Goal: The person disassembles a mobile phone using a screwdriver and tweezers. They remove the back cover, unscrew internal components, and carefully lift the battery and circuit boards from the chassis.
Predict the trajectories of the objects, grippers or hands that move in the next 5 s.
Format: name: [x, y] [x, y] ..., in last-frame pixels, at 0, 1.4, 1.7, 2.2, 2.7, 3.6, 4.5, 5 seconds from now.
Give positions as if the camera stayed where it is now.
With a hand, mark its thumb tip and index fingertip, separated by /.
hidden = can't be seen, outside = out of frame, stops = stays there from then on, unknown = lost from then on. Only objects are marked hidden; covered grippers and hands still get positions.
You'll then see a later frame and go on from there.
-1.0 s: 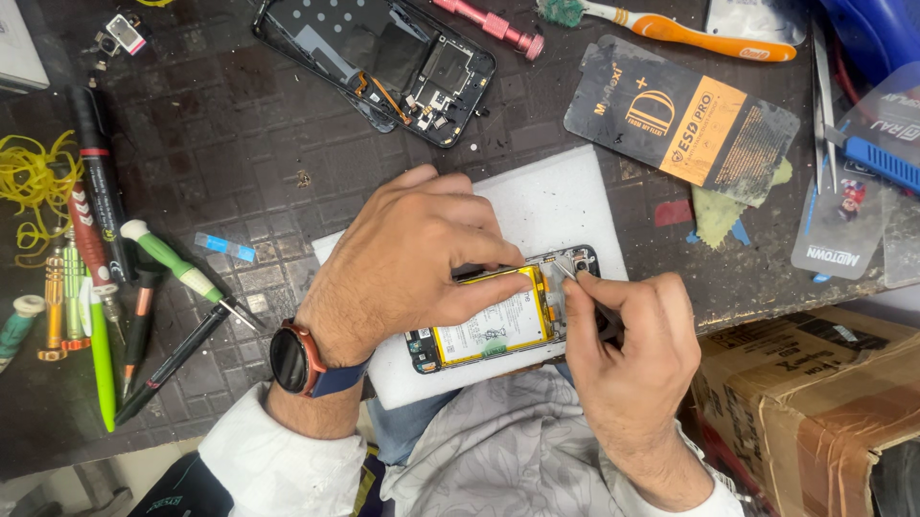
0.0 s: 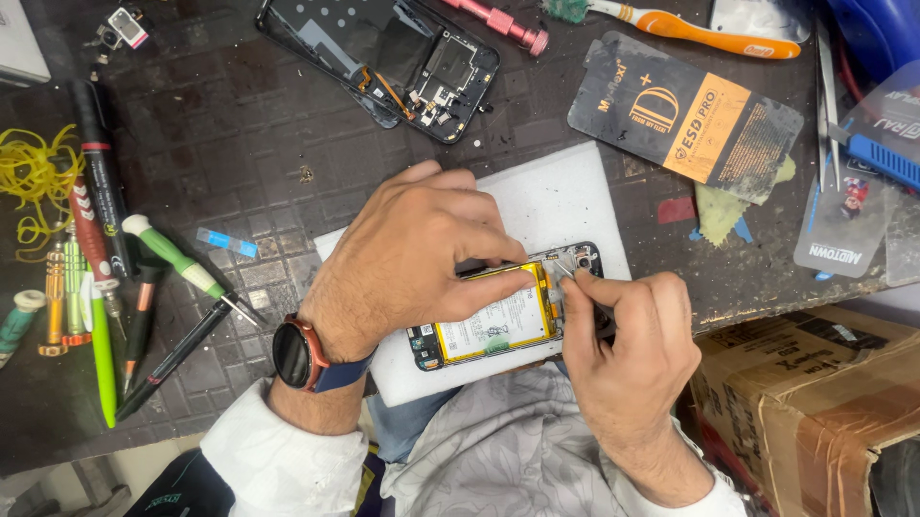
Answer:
curved-tip metal tweezers: [595, 299] [593, 297] [593, 297] [594, 288] [595, 284] [597, 282] [600, 269] [627, 265]
right hand: [566, 283]/[589, 282] [571, 289]/[591, 279] [580, 299]/[585, 275] [583, 303]/[586, 284] [580, 282]/[592, 286] [588, 285]/[594, 278] [594, 273]/[594, 263] [616, 268]/[624, 260]

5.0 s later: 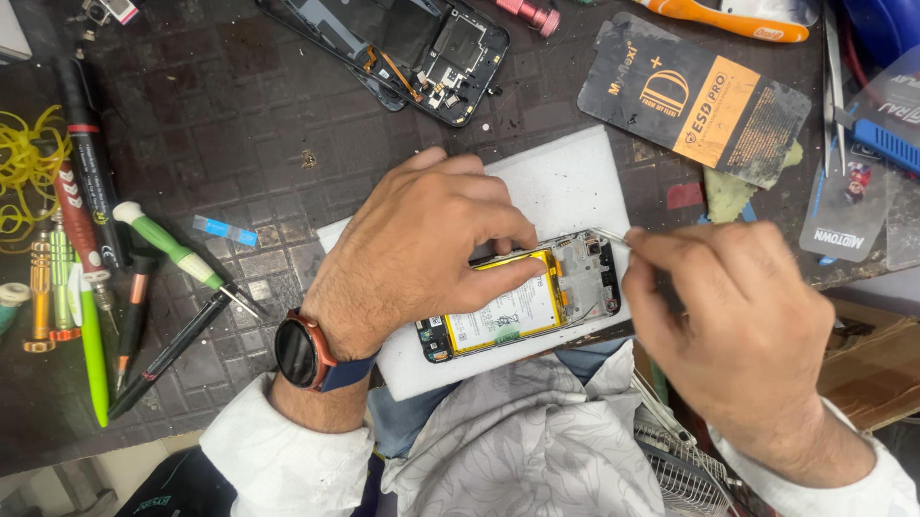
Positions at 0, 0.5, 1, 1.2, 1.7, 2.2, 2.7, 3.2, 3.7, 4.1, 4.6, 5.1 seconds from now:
opened phone chassis with yellow-edged battery: [517, 296] [517, 295] [517, 295] [517, 295] [517, 294] [519, 298] [503, 317] [517, 290] [509, 300] [505, 310] [527, 321] [524, 325]
curved-tip metal tweezers: [647, 251] [610, 272] [609, 283] [610, 281] [608, 279] [672, 269] [741, 262] [720, 242] [681, 221] [680, 216] [687, 209] hidden
left hand: [535, 273]/[519, 249] [537, 273]/[518, 250] [535, 273]/[516, 247] [537, 271]/[518, 248] [535, 273]/[516, 247] [534, 276]/[519, 253] [519, 291]/[499, 273] [493, 364]/[466, 245] [488, 366]/[465, 261] [478, 375]/[457, 281] [473, 345]/[456, 308] [486, 346]/[482, 310]
right hand: [634, 254]/[645, 246] [602, 281]/[607, 257] [593, 283]/[606, 260] [593, 275]/[607, 258] [589, 274]/[603, 254] [649, 246]/[663, 242] [773, 243]/[766, 241] [690, 216]/[704, 207] [661, 205]/[670, 197] [666, 200]/[674, 191] [674, 198]/[682, 189] [755, 224]/[753, 214]

